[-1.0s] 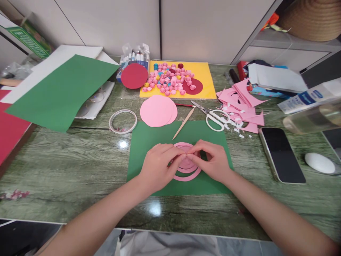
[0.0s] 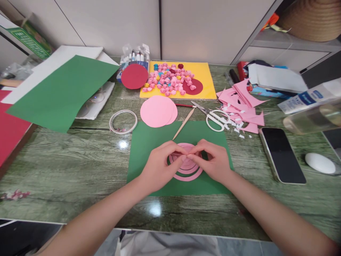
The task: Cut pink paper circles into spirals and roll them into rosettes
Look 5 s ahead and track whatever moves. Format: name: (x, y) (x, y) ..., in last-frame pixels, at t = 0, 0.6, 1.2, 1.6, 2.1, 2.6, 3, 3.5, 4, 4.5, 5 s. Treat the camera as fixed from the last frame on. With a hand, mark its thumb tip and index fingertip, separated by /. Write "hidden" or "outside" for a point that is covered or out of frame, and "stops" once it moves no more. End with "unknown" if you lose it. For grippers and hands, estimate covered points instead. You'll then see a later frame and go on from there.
left hand: (185, 157)/(188, 157) (186, 155)/(188, 151) (186, 159)/(190, 155) (185, 163)/(192, 159) (194, 169)/(195, 164) (187, 157)/(189, 157) (183, 151)/(184, 145) (186, 157)/(190, 151) (186, 159)/(187, 144) (190, 161)/(188, 148) (190, 165)/(191, 157)
right hand: (189, 156)/(189, 156) (191, 152)/(190, 150) (188, 155)/(193, 154) (185, 160)/(195, 158) (184, 162)/(200, 163) (185, 163)/(199, 164) (189, 158)/(198, 160) (189, 157)/(188, 152) (192, 153)/(185, 148) (190, 156)/(189, 157) (187, 162)/(190, 162)

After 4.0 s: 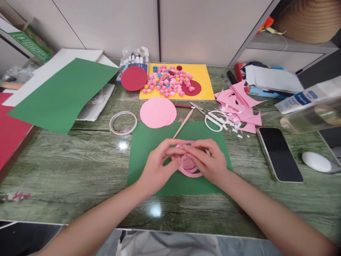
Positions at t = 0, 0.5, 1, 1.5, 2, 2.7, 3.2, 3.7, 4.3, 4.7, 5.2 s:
left hand: (184, 159)/(185, 144) (188, 160)/(187, 148) (189, 164)/(190, 157) (186, 161)/(185, 149) (187, 160)/(187, 150) (193, 166)/(189, 154) (189, 163)/(188, 150) (190, 160)/(187, 150) (198, 162)/(193, 151) (196, 147)/(194, 133) (192, 150)/(192, 134)
right hand: (191, 153)/(184, 148) (189, 156)/(188, 156) (186, 162)/(189, 162) (187, 159)/(178, 157) (187, 156)/(188, 159) (187, 160)/(191, 162) (191, 161)/(182, 157) (192, 156)/(188, 154) (192, 158)/(194, 161) (198, 149)/(194, 146) (194, 146)/(191, 146)

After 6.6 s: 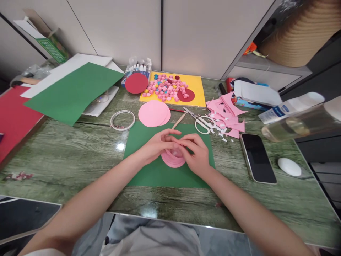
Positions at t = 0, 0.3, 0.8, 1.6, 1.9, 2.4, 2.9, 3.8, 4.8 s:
right hand: (181, 146)/(175, 143) (180, 145)/(181, 147) (179, 146)/(179, 147) (181, 144)/(181, 146) (180, 145)/(183, 148) (180, 144)/(179, 144) (181, 144)/(175, 140) (180, 144)/(179, 144) (179, 146)/(182, 150)

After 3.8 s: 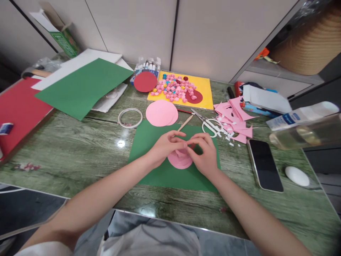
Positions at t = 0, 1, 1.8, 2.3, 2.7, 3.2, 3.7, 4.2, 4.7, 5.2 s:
right hand: (189, 146)/(188, 145) (187, 147)/(190, 152) (189, 145)/(187, 146) (187, 146)/(188, 148) (189, 144)/(181, 140) (189, 145)/(187, 146) (188, 145)/(187, 145) (189, 144)/(183, 143) (187, 145)/(187, 147) (190, 144)/(181, 139)

